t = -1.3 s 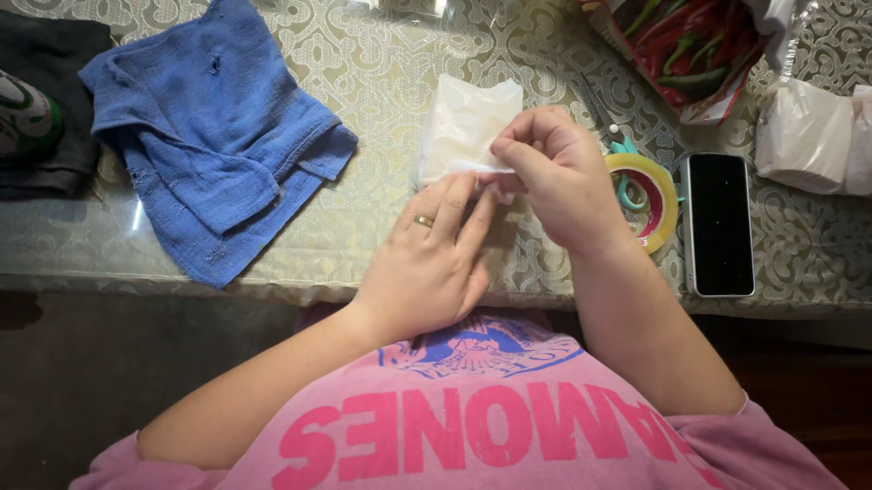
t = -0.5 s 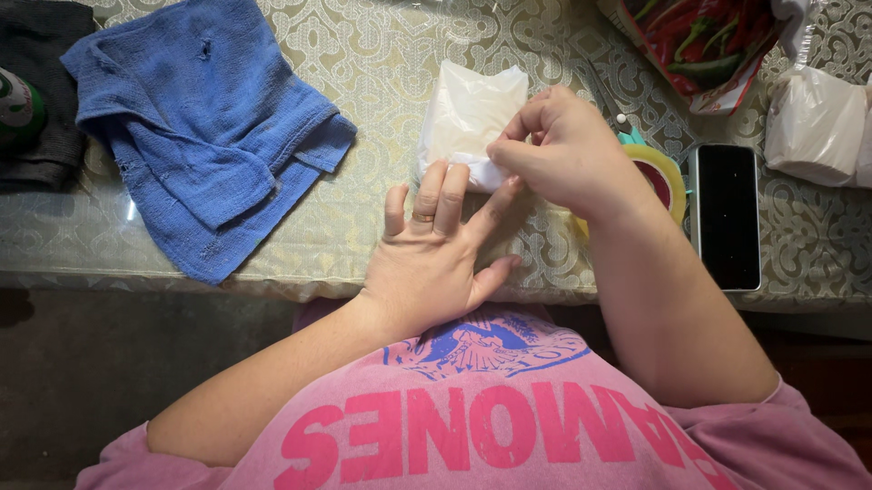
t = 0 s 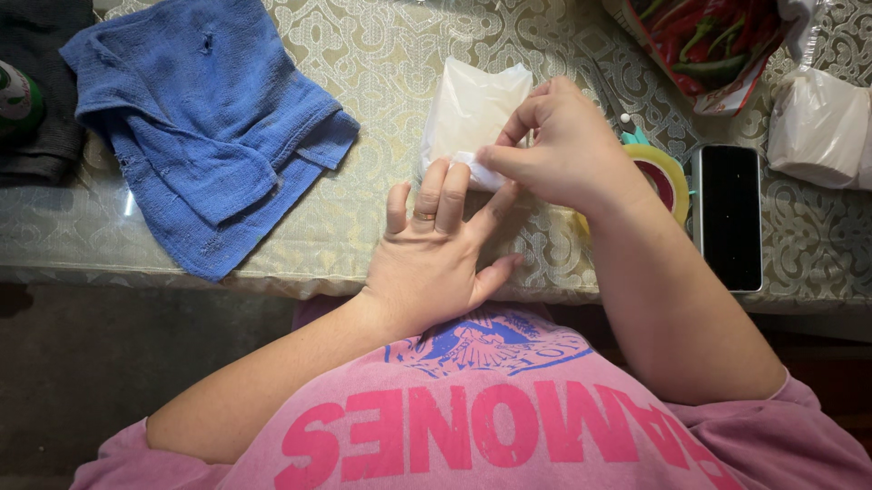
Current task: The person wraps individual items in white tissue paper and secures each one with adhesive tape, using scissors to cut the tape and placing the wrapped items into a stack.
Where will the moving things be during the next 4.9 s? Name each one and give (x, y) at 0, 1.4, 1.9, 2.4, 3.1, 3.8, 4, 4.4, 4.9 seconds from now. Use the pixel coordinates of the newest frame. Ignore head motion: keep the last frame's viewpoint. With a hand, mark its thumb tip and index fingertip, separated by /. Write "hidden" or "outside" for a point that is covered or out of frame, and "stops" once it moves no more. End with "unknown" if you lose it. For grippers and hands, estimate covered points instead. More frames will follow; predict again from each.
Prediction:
white wrapped packet: (474, 120) (481, 124) (484, 123) (499, 137) (614, 162) outside (828, 148) (871, 161) (857, 125)
left hand: (517, 263)/(513, 181) (514, 256)/(518, 175) (504, 248)/(441, 141) (477, 189)/(441, 132) (650, 188)/(621, 125) outside outside outside outside
right hand: (489, 159)/(509, 151) (530, 160)/(572, 120) (515, 197)/(537, 143) (504, 220)/(544, 132) (736, 215)/(688, 167) outside outside outside outside

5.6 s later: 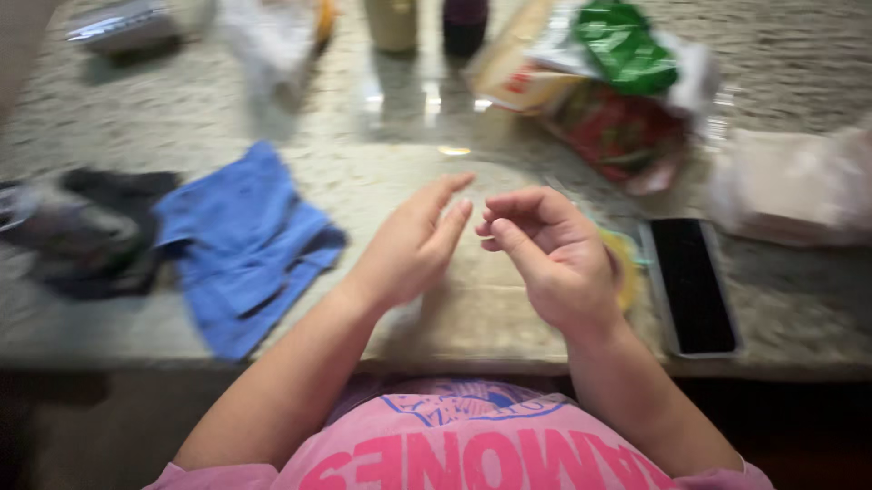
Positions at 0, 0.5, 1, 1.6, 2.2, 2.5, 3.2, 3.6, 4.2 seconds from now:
white wrapped packet: (272, 41) (272, 41) (255, 70) (375, 225) (386, 244) (385, 250) (383, 236) stops
left hand: (464, 215)/(468, 181) (331, 73)/(326, 50) (340, 64)/(317, 19) (369, 279)/(354, 248) (368, 329)/(360, 310) (346, 262)/(331, 262) (381, 275)/(359, 250) (381, 269)/(359, 251) (384, 278)/(373, 287)
right hand: (501, 227)/(497, 205) (405, 252)/(400, 222) (421, 242)/(420, 214) (409, 297)/(430, 242) (447, 320)/(439, 306) (448, 255)/(456, 222) (417, 266)/(429, 241) (435, 284)/(442, 262) (433, 267)/(446, 272)

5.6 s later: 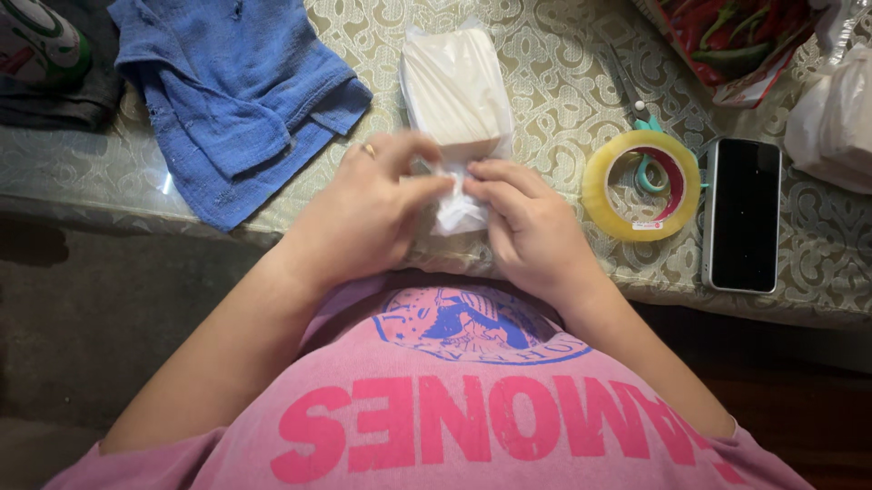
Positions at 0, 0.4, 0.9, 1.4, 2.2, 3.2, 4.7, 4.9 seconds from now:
left hand: (419, 201)/(445, 175) (448, 201)/(450, 188) (441, 202)/(437, 170) (457, 174)/(458, 158) (476, 262)/(467, 172) (483, 271)/(484, 197) (484, 236)/(464, 212) (464, 235)/(455, 220)
right hand: (491, 208)/(468, 187) (471, 229)/(481, 184) (468, 214)/(484, 211) (471, 203)/(497, 171) (485, 207)/(501, 174) (492, 208)/(496, 198) (504, 242)/(493, 166) (501, 241)/(498, 176)

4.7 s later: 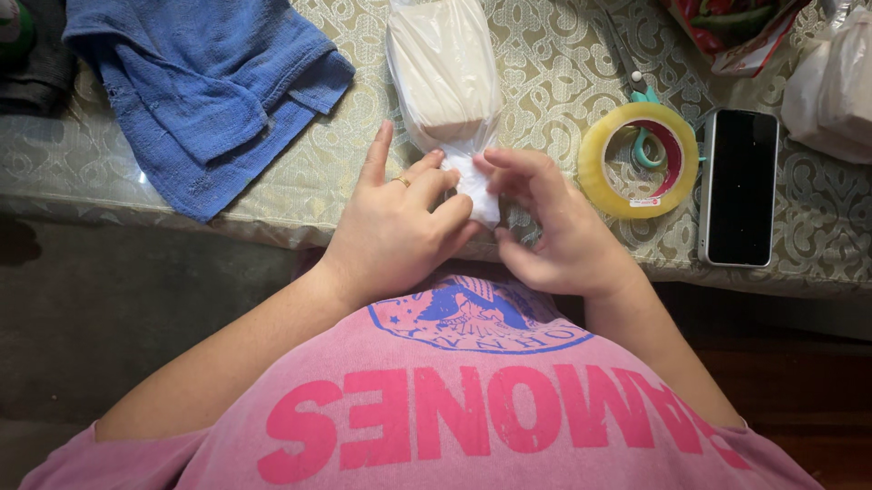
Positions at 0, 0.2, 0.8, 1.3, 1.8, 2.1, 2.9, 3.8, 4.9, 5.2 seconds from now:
left hand: (480, 227)/(460, 203) (461, 226)/(451, 211) (460, 195)/(459, 187) (483, 212)/(466, 204) (478, 218)/(470, 199) (474, 204)/(465, 195) (460, 211)/(455, 197) (454, 191)/(439, 185) (450, 183)/(433, 171) (452, 164)/(442, 153)
right hand: (501, 233)/(490, 155) (498, 232)/(495, 164) (498, 231)/(496, 172) (498, 194)/(508, 156) (496, 190)/(490, 181) (489, 206)/(485, 183) (480, 177)/(489, 179) (477, 178)/(486, 173) (481, 172)/(482, 164) (482, 152)/(484, 143)

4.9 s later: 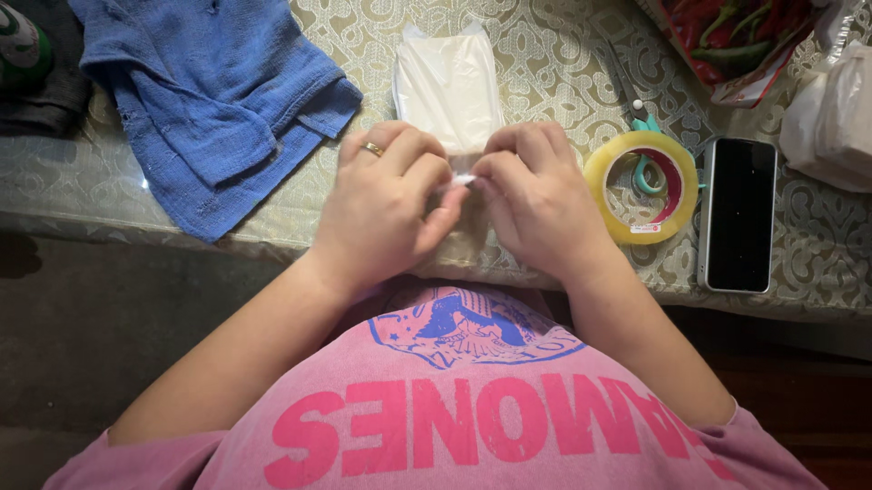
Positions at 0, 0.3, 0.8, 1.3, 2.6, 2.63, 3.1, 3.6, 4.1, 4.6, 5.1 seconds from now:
white wrapped packet: (447, 95) (448, 93) (450, 92) (454, 91) (452, 102) (452, 100) (462, 86) (454, 70) (447, 67) (450, 63) (454, 59)
roll of clear yellowish tape: (643, 186) (643, 186) (643, 186) (643, 186) (718, 215) (718, 214) (727, 155) (692, 78) (687, 63) (693, 75) (694, 67)
left hand: (453, 194)/(437, 182) (456, 175)/(447, 165) (457, 148)/(448, 150) (430, 159)/(435, 141) (597, 205)/(599, 58) (602, 198)/(607, 55) (607, 123)/(631, 67) (607, 128)/(610, 79) (593, 117)/(600, 72) (594, 106)/(592, 84) (587, 110)/(611, 83)
right hand: (484, 183)/(485, 176) (485, 164)/(487, 155) (480, 148)/(480, 140) (482, 135)/(493, 127) (613, 233)/(657, 213) (609, 232)/(653, 212) (624, 213)/(653, 191) (570, 190)/(601, 156) (563, 179)/(593, 149) stops

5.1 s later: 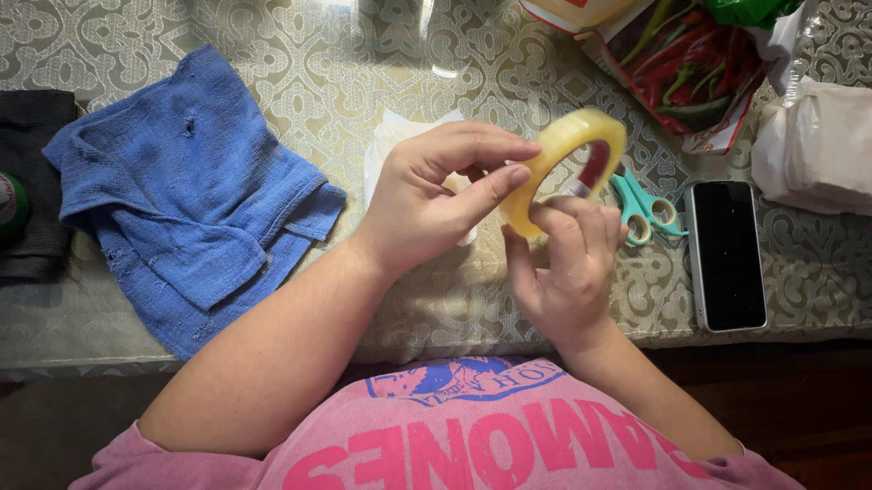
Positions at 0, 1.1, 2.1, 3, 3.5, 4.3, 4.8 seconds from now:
white wrapped packet: (392, 152) (408, 153) (454, 186) (399, 155) (397, 154) (394, 148) (393, 147)
roll of clear yellowish tape: (564, 171) (548, 185) (552, 183) (543, 211) stops
teal-handled scissors: (634, 200) (634, 200) (634, 200) (620, 174) (647, 163) (634, 135) (625, 131)
left hand: (515, 180)/(530, 156) (507, 152)/(503, 128) (465, 106)/(447, 86) (466, 172)/(466, 29) (497, 174)/(484, 13) (496, 172)/(481, 33) (498, 176)/(485, 32)
right hand: (510, 230)/(532, 209) (528, 221)/(547, 196) (528, 186)/(548, 191) (630, 224)/(655, 217) (667, 203)/(694, 174) (716, 167)/(720, 122) (711, 151)/(720, 133)

